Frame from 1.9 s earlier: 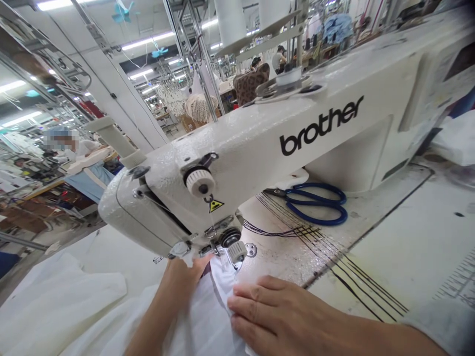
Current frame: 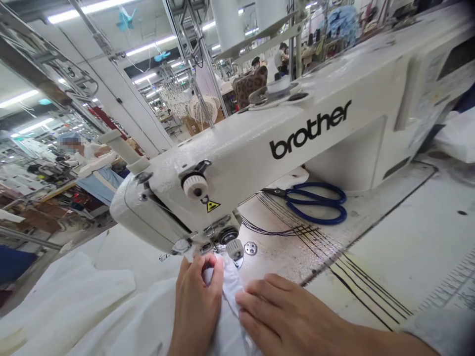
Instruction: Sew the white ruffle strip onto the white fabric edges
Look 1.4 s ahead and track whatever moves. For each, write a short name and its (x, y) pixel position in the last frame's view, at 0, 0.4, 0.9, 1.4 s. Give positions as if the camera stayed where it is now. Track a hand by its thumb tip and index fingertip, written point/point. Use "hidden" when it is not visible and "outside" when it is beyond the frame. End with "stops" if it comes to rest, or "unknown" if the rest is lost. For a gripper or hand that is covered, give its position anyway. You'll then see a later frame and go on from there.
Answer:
white fabric with ruffle strip: (134, 316) (131, 316) (122, 317) (117, 320)
left hand: (219, 259)/(218, 270) (217, 270)/(215, 269) (223, 298)/(229, 274) (221, 295)/(228, 270)
right hand: (255, 312)/(242, 316) (251, 312)/(241, 317) (248, 320)/(243, 326) (243, 324)/(244, 329)

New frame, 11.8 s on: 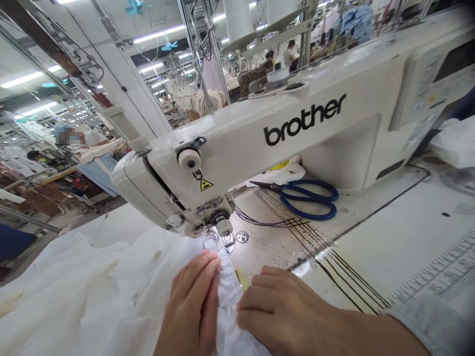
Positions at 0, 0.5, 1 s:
left hand: (211, 280)/(219, 258) (206, 266)/(218, 248) (214, 288)/(223, 276)
right hand: (254, 327)/(249, 335) (240, 289)/(236, 301) (248, 292)/(235, 295)

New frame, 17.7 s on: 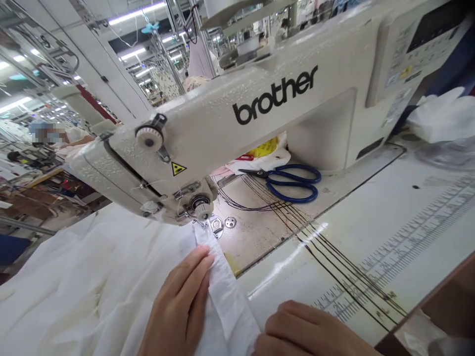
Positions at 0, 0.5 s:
white fabric with ruffle strip: (119, 282) (112, 271)
left hand: (204, 282)/(212, 258) (193, 252)/(205, 235)

